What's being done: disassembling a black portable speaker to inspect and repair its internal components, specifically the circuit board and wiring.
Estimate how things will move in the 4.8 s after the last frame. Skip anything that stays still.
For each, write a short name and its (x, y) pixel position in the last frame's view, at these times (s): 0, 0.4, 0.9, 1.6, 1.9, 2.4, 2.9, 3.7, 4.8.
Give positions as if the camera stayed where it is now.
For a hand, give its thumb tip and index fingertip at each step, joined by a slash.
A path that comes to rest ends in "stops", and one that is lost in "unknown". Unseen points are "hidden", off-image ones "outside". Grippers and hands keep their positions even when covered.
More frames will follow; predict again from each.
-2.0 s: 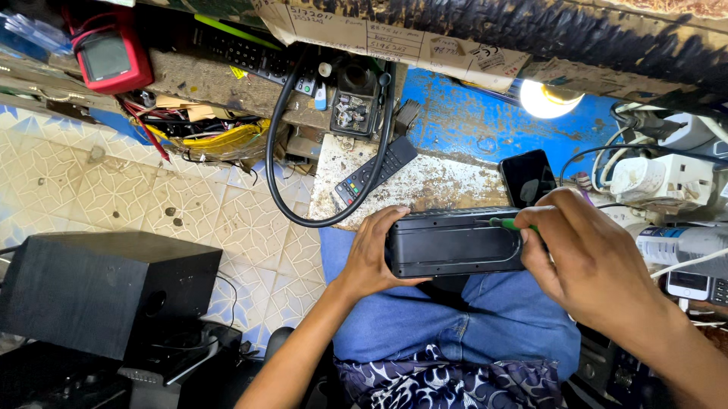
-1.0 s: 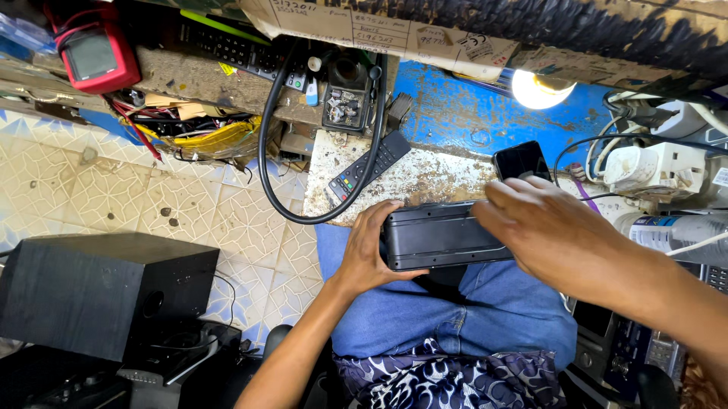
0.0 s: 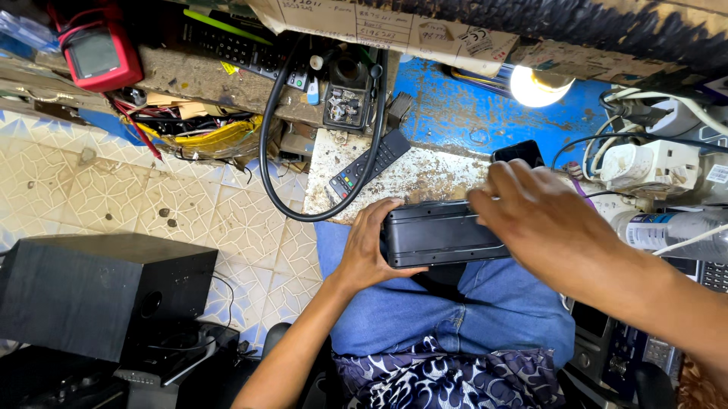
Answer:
green-handled screwdriver: (474, 209) (478, 208) (479, 207) (560, 200) (558, 200) (533, 201) stops
right hand: (508, 216)/(487, 206) (465, 218)/(491, 205) (492, 217)/(496, 217) (589, 210)/(583, 199) (581, 208)/(578, 200) (541, 212)/(557, 212) (552, 217)/(548, 219) (549, 211)/(561, 225) (530, 227)/(524, 190)

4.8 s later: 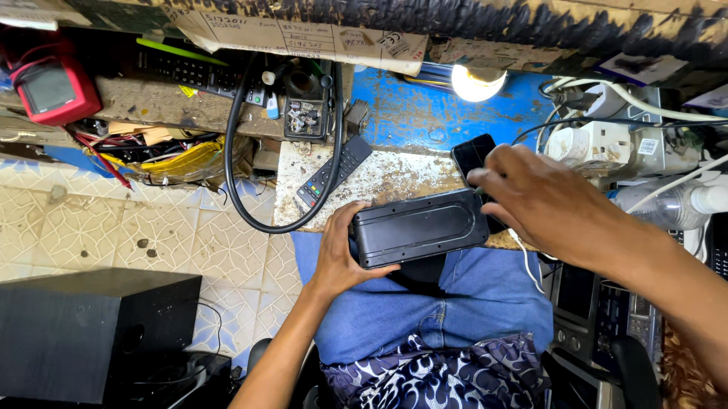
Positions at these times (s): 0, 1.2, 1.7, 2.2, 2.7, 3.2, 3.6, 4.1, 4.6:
green-handled screwdriver: (482, 190) (508, 187) (536, 219) (543, 224) hidden hidden hidden (497, 236) (493, 237)
right hand: (485, 214)/(474, 180) (520, 186)/(501, 181) (547, 222)/(542, 208) (558, 223)/(549, 216) (513, 249)/(496, 237) (524, 252)/(494, 230) (540, 263)/(494, 232) (504, 247)/(508, 226) (533, 260)/(515, 259)

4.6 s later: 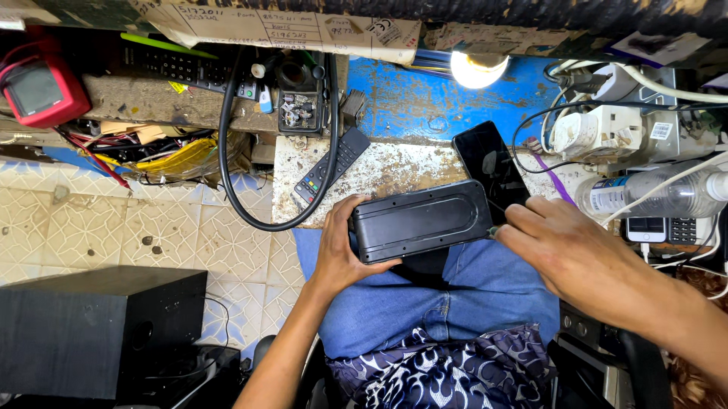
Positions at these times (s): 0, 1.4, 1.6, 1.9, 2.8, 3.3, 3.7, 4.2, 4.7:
right hand: (536, 255)/(517, 255) (538, 238)/(540, 241) (536, 231)/(520, 230) (521, 231)/(500, 217) (529, 225)/(496, 226) (506, 251)/(531, 235) (505, 255)/(533, 252) (536, 252)/(516, 254) (552, 236)/(515, 248)

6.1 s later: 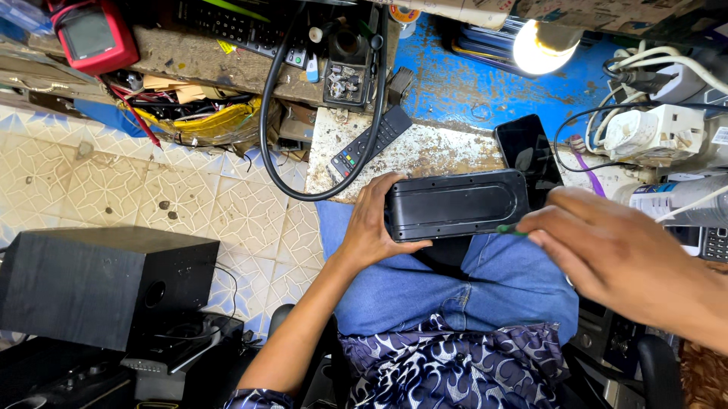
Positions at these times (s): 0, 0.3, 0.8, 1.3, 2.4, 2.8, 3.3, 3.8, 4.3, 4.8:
green-handled screwdriver: (511, 229) (510, 226) (484, 225) (490, 225) (487, 226) (486, 226) (494, 226) (539, 186) (503, 185) (484, 183)
right hand: (541, 246)/(521, 224) (529, 235)/(520, 225) (495, 242)/(504, 239) (533, 252)/(500, 251) (510, 247)/(483, 225) (496, 240)/(489, 216) (527, 234)/(511, 227) (561, 196)/(559, 180) (521, 195)/(520, 182) (491, 187)/(509, 192)

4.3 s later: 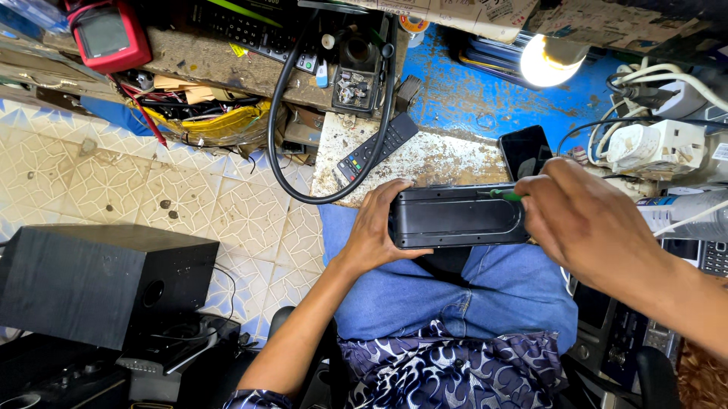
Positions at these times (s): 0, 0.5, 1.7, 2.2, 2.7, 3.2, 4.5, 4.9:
green-handled screwdriver: (508, 194) (490, 192) (490, 192) (491, 192) (502, 191) (513, 190) (544, 188) (545, 189)
right hand: (526, 204)/(526, 192) (496, 197)/(514, 201) (481, 206)/(503, 188) (514, 199)/(506, 195) (508, 205)/(503, 198) (547, 198)/(535, 186) (558, 187)/(570, 187) (564, 192)/(561, 184)

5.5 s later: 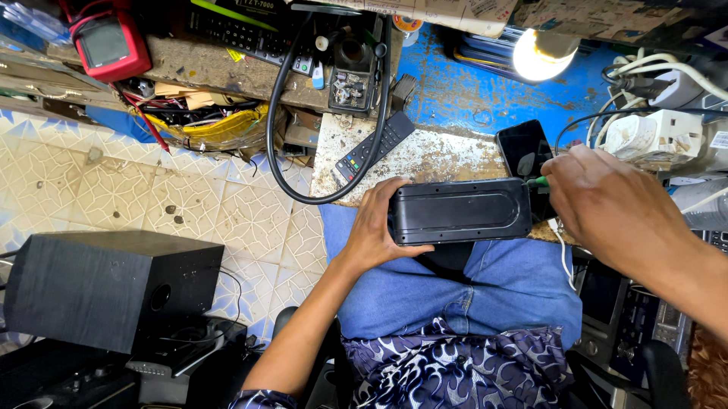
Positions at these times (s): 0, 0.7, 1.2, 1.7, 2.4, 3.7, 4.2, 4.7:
green-handled screwdriver: (539, 182) (532, 181) (527, 180) (541, 180) (545, 177) (561, 176) (567, 161) (517, 146)
left hand: (432, 250)/(407, 182) (431, 249)/(405, 182) (432, 250)/(406, 182) (432, 249)/(407, 180) (433, 248)/(407, 181) (433, 249)/(408, 180) (435, 247)/(409, 174) (429, 166)/(435, 149)
right hand: (551, 186)/(559, 180) (549, 186)/(563, 195) (580, 193)/(544, 182) (551, 188)/(545, 174) (547, 189)/(544, 167) (595, 177)/(578, 168) (600, 165)/(583, 152) (544, 149)/(530, 144)

